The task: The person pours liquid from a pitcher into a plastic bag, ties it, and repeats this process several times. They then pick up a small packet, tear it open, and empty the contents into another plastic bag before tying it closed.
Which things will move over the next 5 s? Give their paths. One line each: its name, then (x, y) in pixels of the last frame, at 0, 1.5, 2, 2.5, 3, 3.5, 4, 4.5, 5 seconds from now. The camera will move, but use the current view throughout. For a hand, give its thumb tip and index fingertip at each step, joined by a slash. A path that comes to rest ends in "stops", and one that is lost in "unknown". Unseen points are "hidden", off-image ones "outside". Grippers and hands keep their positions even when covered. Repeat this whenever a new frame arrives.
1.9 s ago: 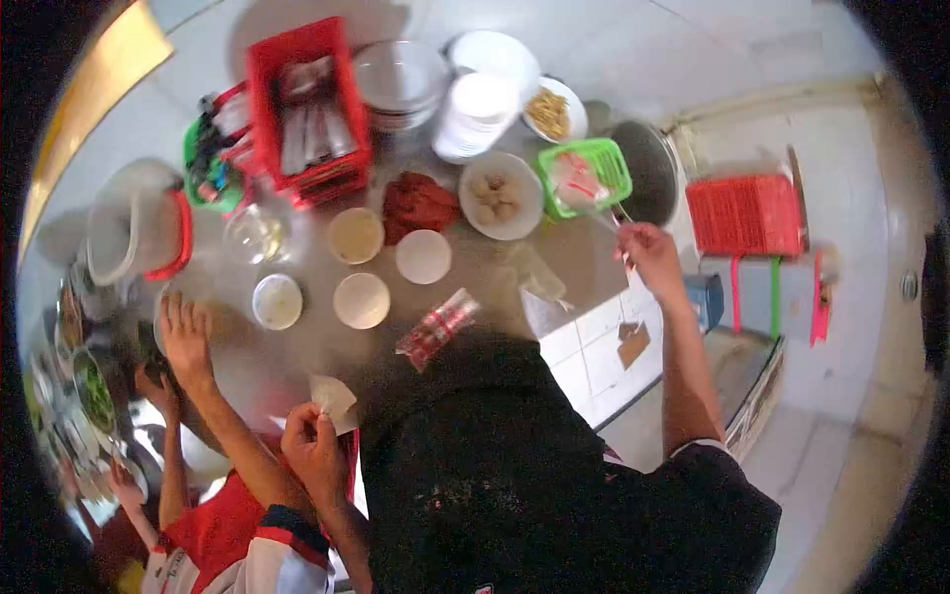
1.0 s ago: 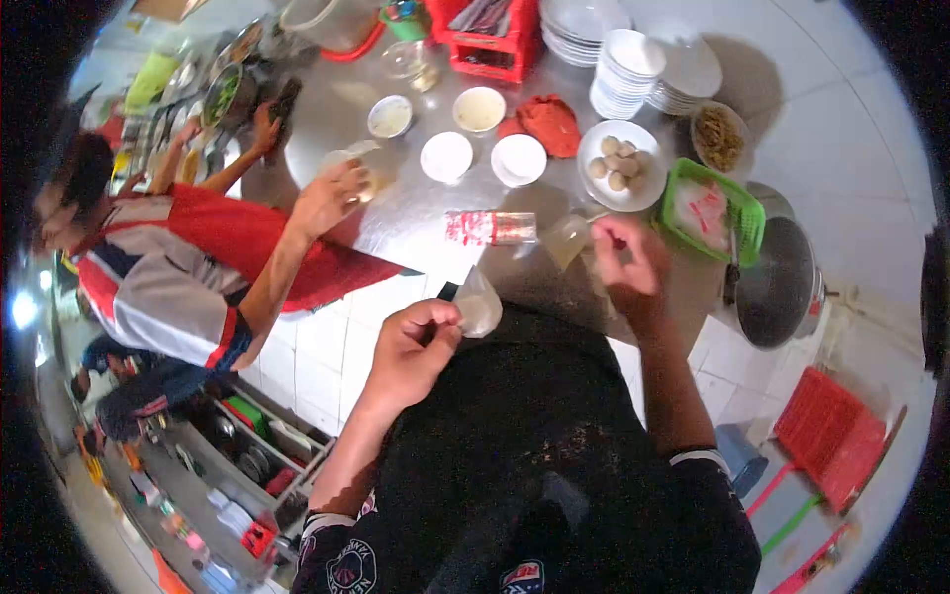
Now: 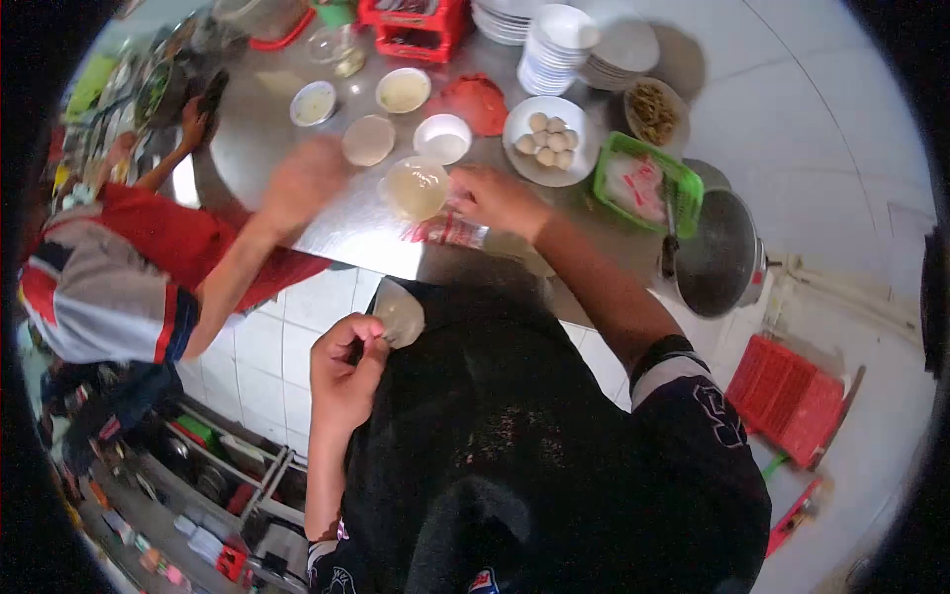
translucent plastic pitcher: (417, 189) (630, 256) stops
red-printed packet of plastic bags: (445, 232) (445, 232) (445, 232) (445, 232) (445, 232) (445, 232) (447, 233) (444, 261) (460, 246)
small clear plastic bag: (396, 313) (494, 263) (456, 279) (491, 285) (473, 262) (488, 237) (496, 225) hidden hidden
left hand: (381, 338)/(381, 337) (473, 278)/(479, 274) (460, 279)/(463, 270) (472, 275)/(485, 264) (458, 265)/(470, 243) (466, 264)/(480, 239) (433, 237)/(437, 221) (444, 266)/(453, 261) (462, 253)/(467, 258)
right hand: (457, 204)/(455, 187) (503, 302)/(511, 278) (482, 290)/(496, 280) (497, 277)/(512, 263) (478, 259)/(487, 245) (478, 259)/(487, 268) (522, 238)/(525, 231) (466, 240)/(457, 238) (584, 212)/(567, 201)

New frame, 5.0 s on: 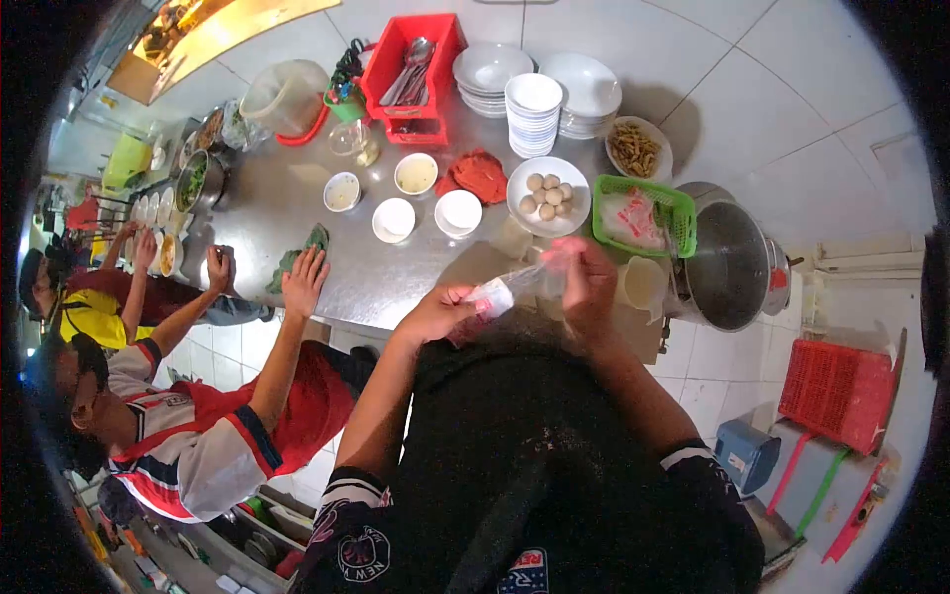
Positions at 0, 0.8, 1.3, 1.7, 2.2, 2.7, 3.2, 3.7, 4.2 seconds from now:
red-printed packet of plastic bags: (484, 303) (459, 286) (445, 277) stops
small clear plastic bag: (534, 276) (525, 287) (515, 302) (506, 283) (504, 273) (506, 294) (452, 316) (426, 289) (464, 301)
left hand: (483, 305)/(488, 309) (508, 285)/(519, 278) (513, 298)/(511, 295) (485, 272)/(488, 278) (485, 268)/(490, 229) (505, 273)/(504, 272) (425, 277)/(463, 277) (432, 307)/(432, 270) (457, 310)/(465, 281)
right hand: (570, 247)/(555, 242) (542, 287)/(541, 277) (517, 305)/(529, 302) (511, 289)/(515, 288) (534, 255)/(531, 266) (514, 250)/(511, 259) (455, 257)/(442, 272) (438, 295)/(435, 271) (478, 292)/(475, 285)

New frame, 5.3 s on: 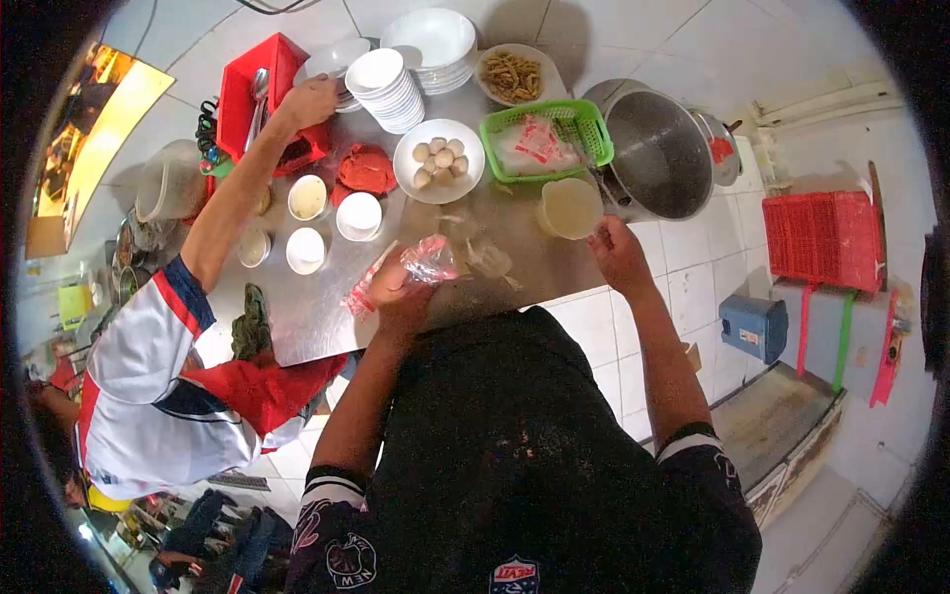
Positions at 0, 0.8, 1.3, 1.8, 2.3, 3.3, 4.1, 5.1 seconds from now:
translucent plastic pitcher: (570, 209) (601, 220) (605, 232) (612, 236) (615, 237) (585, 218) (566, 220) (566, 220)
small clear plastic bag: (427, 263) (528, 237) (539, 244) (542, 247) (543, 248) (460, 226) (380, 284) (444, 263)
left hand: (439, 270)/(429, 241) (555, 260)/(537, 212) (568, 265)/(550, 219) (572, 271)/(557, 224) (573, 270)/(557, 222) (467, 231)/(474, 212) (388, 272)/(380, 264) (468, 282)/(436, 247)
right hand: (592, 237)/(600, 229) (667, 239)/(658, 200) (669, 248)/(667, 205) (676, 255)/(673, 212) (690, 250)/(680, 211) (618, 246)/(624, 229) (409, 288)/(403, 273) (498, 273)/(488, 259)

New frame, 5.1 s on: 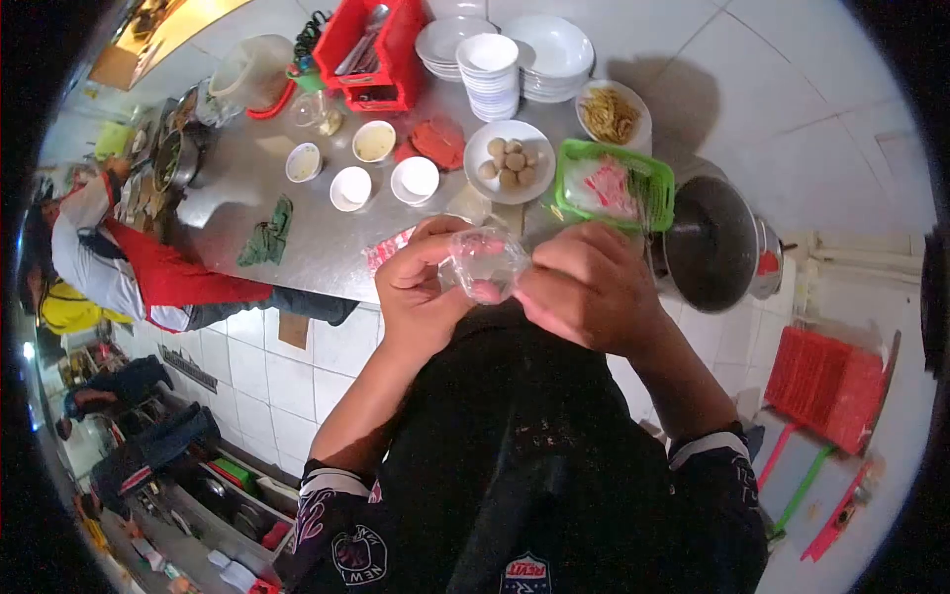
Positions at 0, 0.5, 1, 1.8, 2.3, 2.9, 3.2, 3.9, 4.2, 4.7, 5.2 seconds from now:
translucent plastic pitcher: (604, 269) (604, 269) (598, 264) (606, 247) (604, 243) (600, 244) (602, 244) (610, 245) (611, 245) (618, 247) (637, 241)
small clear plastic bag: (484, 264) (509, 282) (511, 270) (532, 255) (533, 252) (533, 252) (532, 251) (533, 252) (534, 253) (536, 252) (527, 237)
left hand: (498, 291)/(483, 246) (518, 323)/(510, 264) (517, 296)/(513, 249) (537, 274)/(536, 235) (550, 277)/(543, 228) (547, 279)/(545, 231) (552, 279)/(544, 230) (550, 281)/(546, 229) (554, 280)/(546, 232) (557, 280)/(549, 232) (546, 256)/(539, 217)
right hand: (529, 295)/(526, 278) (643, 291)/(646, 288) (624, 284)/(622, 286) (691, 244)/(689, 242) (690, 236)/(687, 227) (680, 233)/(681, 231) (681, 230)/(681, 220) (677, 232)/(679, 227) (677, 228)/(676, 224) (677, 231)/(682, 227) (683, 236)/(678, 236)

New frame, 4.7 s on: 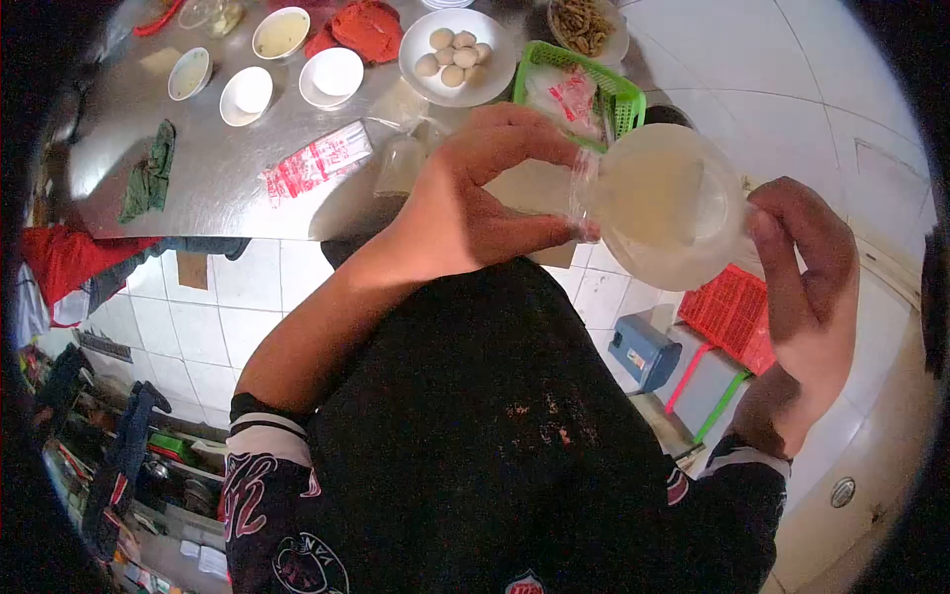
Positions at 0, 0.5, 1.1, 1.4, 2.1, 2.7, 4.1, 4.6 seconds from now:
translucent plastic pitcher: (669, 205) (660, 188) (564, 177) stops
small clear plastic bag: (546, 189) (534, 164) (445, 121) (454, 202) (305, 345) hidden (346, 181) (385, 188)
left hand: (573, 231)/(573, 164) (557, 194)/(558, 140) (436, 90)/(392, 90) (436, 188)/(417, 174) (376, 339)/(398, 283) (195, 322)/(200, 305) (318, 214)/(327, 218) (378, 195)/(398, 206)
right hand: (761, 217)/(761, 212) (732, 206)/(720, 201) (587, 213)/(583, 208) (614, 267)/(648, 199) (343, 389)/(321, 369) (157, 349)/(135, 341) (344, 233)/(335, 214) (377, 252)/(378, 240)

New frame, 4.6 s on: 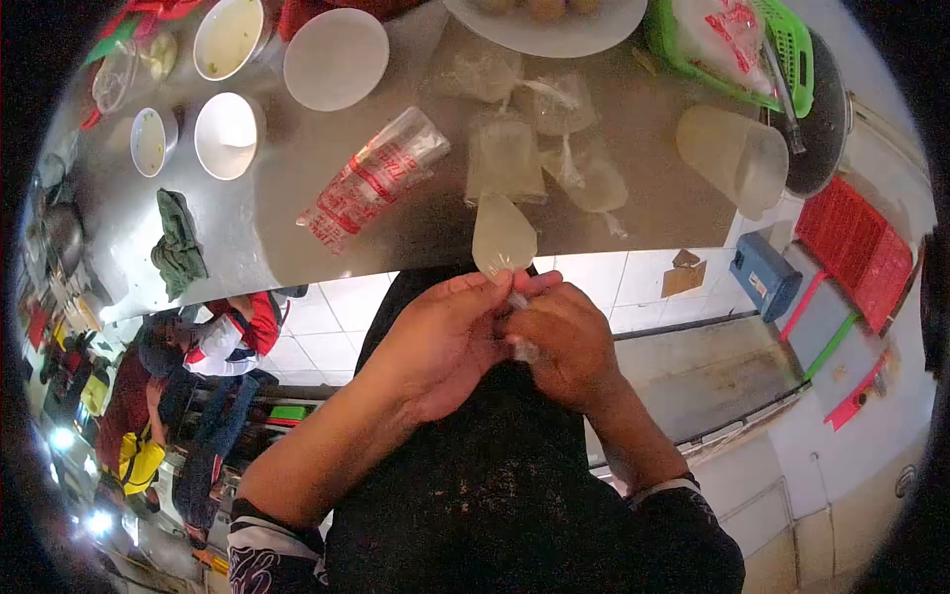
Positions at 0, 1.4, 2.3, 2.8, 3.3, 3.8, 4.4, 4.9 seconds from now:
small clear plastic bag: (503, 239) hidden hidden outside outside outside outside outside

